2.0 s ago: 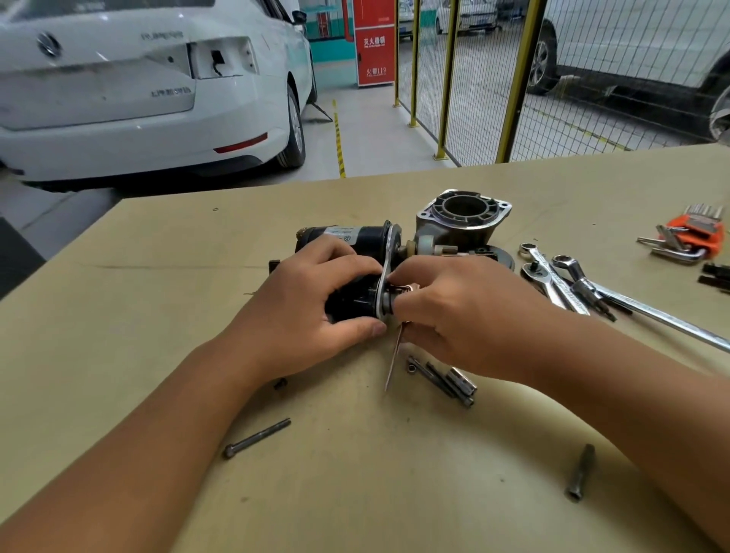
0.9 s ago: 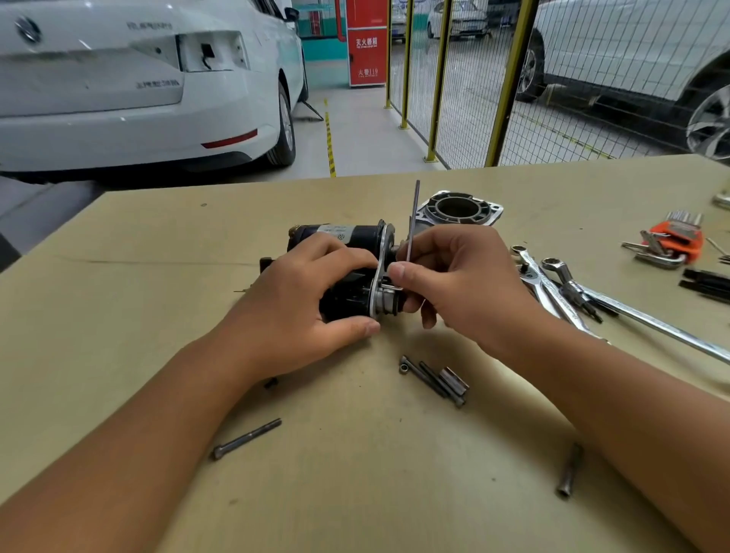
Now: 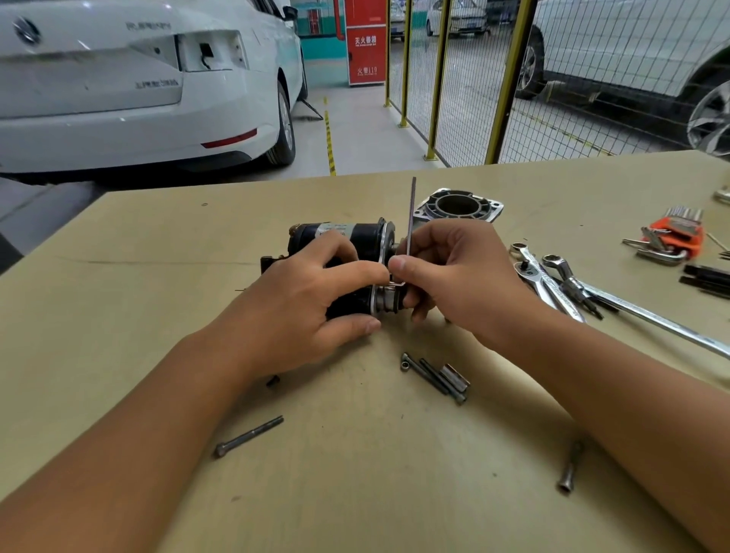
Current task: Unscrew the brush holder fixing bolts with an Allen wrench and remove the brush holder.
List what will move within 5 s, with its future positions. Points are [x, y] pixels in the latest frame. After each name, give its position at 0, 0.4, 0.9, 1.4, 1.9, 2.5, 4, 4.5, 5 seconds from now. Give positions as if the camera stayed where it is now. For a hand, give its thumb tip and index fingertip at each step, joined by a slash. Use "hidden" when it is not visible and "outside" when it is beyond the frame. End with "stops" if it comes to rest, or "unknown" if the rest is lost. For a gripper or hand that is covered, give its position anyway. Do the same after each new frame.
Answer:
silver Allen wrench: [411, 222] [407, 222] [412, 219] [413, 219] [410, 224] [392, 342] [413, 219] [401, 231] [431, 221]
left hand: [376, 320]/[384, 275] [377, 321]/[385, 272] [375, 321]/[387, 267] [376, 321]/[387, 269] [377, 323]/[387, 262] [376, 325]/[377, 261] [381, 324]/[384, 272] [373, 323]/[375, 274] [370, 334]/[361, 258]
right hand: [393, 263]/[398, 264] [389, 262]/[397, 264] [391, 257]/[400, 264] [391, 258]/[400, 262] [391, 268]/[411, 268] [402, 305]/[395, 305] [394, 270]/[400, 263] [381, 283]/[397, 275] [402, 268]/[412, 266]

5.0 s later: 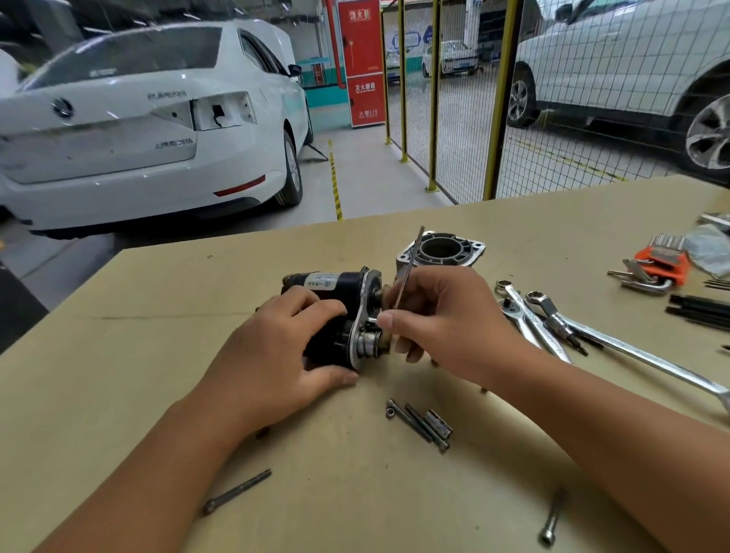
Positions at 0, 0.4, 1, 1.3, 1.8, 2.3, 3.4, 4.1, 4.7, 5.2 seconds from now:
silver Allen wrench: [407, 271] [383, 264] [374, 335] [373, 336] [390, 338] [407, 341] [404, 340] [377, 338] stops
left hand: [357, 381]/[347, 308] [352, 388]/[347, 315] [356, 360]/[362, 319] [358, 358]/[360, 323] [365, 333]/[366, 325] [363, 335]/[368, 331] [355, 334]/[357, 328] [347, 384]/[341, 311] [331, 382]/[334, 308] [331, 376]/[334, 311]
right hand: [383, 316]/[392, 314] [405, 282]/[421, 322] [380, 335]/[397, 364] [384, 332]/[391, 361] [382, 337]/[405, 353] [413, 332]/[454, 381] [423, 355]/[419, 350] [386, 343]/[398, 349] [386, 329]/[402, 338] [395, 329]/[399, 326]

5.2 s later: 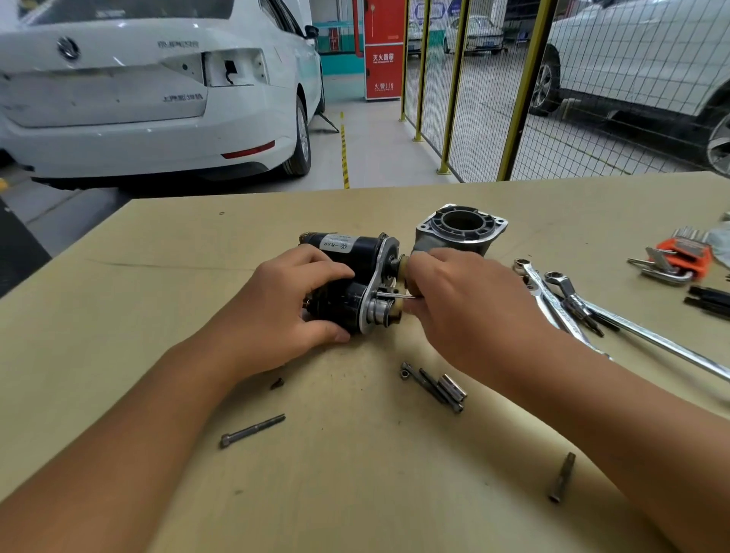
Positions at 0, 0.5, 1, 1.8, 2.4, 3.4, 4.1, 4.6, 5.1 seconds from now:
silver Allen wrench: [397, 295] [397, 295] [396, 297] [383, 282] [389, 278] [395, 284] [402, 272] [411, 282] [413, 307]
right hand: [415, 294]/[420, 291] [400, 291]/[413, 296] [400, 293]/[414, 300] [375, 287]/[374, 298] [382, 293]/[380, 301] [381, 281]/[384, 306] [378, 294]/[377, 297] [400, 292]/[392, 298] [397, 305]/[377, 303]

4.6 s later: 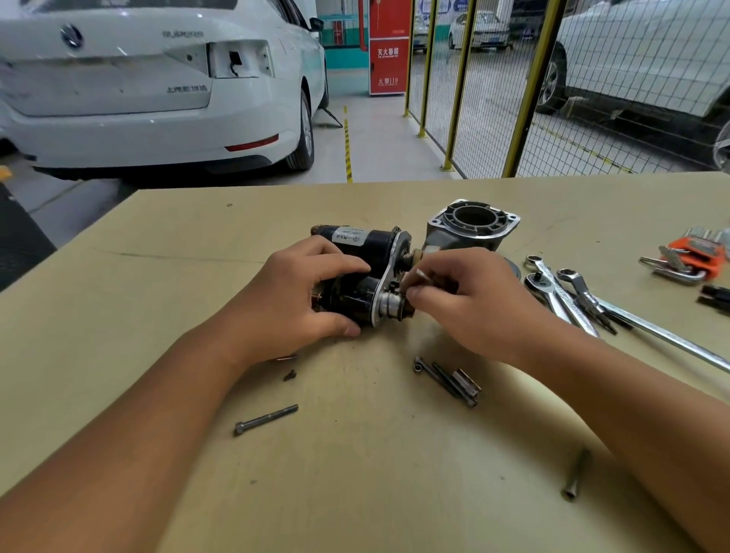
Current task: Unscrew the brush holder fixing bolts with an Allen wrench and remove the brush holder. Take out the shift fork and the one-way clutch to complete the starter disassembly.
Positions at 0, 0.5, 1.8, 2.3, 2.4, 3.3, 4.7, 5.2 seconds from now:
silver Allen wrench: [424, 277] [427, 302] hidden hidden hidden hidden [447, 301] [438, 310]
black solenoid with terminals: [347, 296] [347, 297] [346, 298] [305, 291] [281, 288] [228, 252] [238, 268] [238, 268]
clutch shaft with metal plate: [406, 258] [406, 258] [406, 258] [406, 258] [406, 258] [406, 258] [434, 252] [433, 254]
silver cylindrical plunger: [390, 304] [390, 304] [391, 306] [413, 304] [421, 299] [417, 299] [414, 297] [404, 298]
left hand: [355, 331]/[369, 265] [357, 331]/[369, 264] [354, 330]/[366, 268] [302, 317]/[321, 266] [277, 313]/[293, 262] [236, 242]/[202, 213] [395, 307]/[414, 281] [383, 302]/[405, 268]
right hand: [413, 287]/[405, 293] [411, 300]/[390, 297] [385, 316]/[398, 290] [417, 318]/[419, 291] [427, 312]/[426, 287] [418, 316]/[420, 290] [435, 313]/[427, 283] [418, 314]/[417, 286]

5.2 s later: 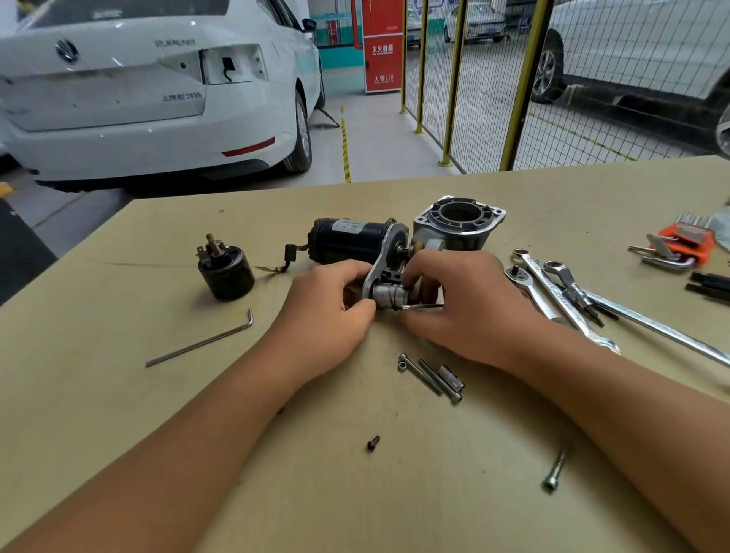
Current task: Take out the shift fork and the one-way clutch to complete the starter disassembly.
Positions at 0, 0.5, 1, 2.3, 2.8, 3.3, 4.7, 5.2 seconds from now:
silver Allen wrench: [423, 307] [409, 310] [409, 314] hidden hidden hidden hidden hidden
clutch shaft with metal plate: [411, 252] [415, 252] [415, 251] [414, 256] [414, 256] [414, 256] [424, 258] [427, 252]
silver cylindrical plunger: [388, 296] [385, 302] [388, 305] [398, 307] [399, 312] stops
tan shift fork: [415, 287] [415, 291] [416, 253] [415, 263] [414, 264] [413, 268] [417, 292] [417, 292]
left hand: [369, 301]/[390, 266] [360, 299]/[388, 273] [344, 293]/[373, 282] [346, 260]/[342, 313] [353, 309]/[379, 290] [348, 268]/[359, 284] [387, 289]/[366, 295] [407, 304]/[391, 290]
right hand: [404, 312]/[402, 284] [386, 311]/[393, 286] [390, 312]/[401, 296] [404, 309]/[417, 297] [401, 314]/[416, 304] [403, 319]/[417, 309] [436, 274]/[440, 236] [441, 255]/[449, 249]

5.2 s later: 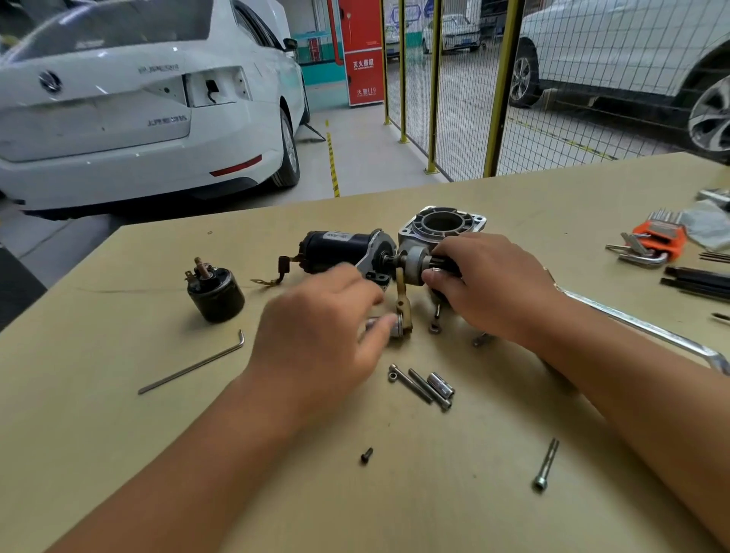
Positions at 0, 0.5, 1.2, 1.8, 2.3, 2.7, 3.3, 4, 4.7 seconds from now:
silver Allen wrench: hidden hidden hidden hidden hidden [462, 316] [446, 347] stops
black motor housing with label: [335, 252] [335, 252] [335, 252] [335, 252] [335, 252] [335, 252] [330, 255] [330, 262] [346, 269]
clutch shaft with metal plate: [409, 263] [407, 268] [389, 271] [389, 271] [389, 271] [389, 271] [398, 269] [377, 297] [333, 192]
silver cylindrical plunger: [383, 326] [384, 330] [361, 307] [299, 296] [286, 289] [292, 308] hidden hidden [291, 309]
tan shift fork: [403, 301] [403, 301] [399, 297] [385, 316] [393, 352] stops
left hand: [393, 315]/[378, 301] [390, 327]/[396, 303] [357, 311]/[363, 285] [314, 302]/[302, 285] [292, 281]/[309, 275] [308, 297]/[287, 297] [357, 291]/[337, 303] [351, 220]/[344, 240] [280, 179]/[285, 201]
right hand: [424, 264]/[433, 258] [429, 272]/[416, 239] [385, 321]/[396, 282] [392, 315]/[388, 293] [464, 201]/[454, 228] [473, 189]/[455, 224] [385, 286]/[414, 244] [381, 177]/[394, 207] [367, 240]/[370, 187]

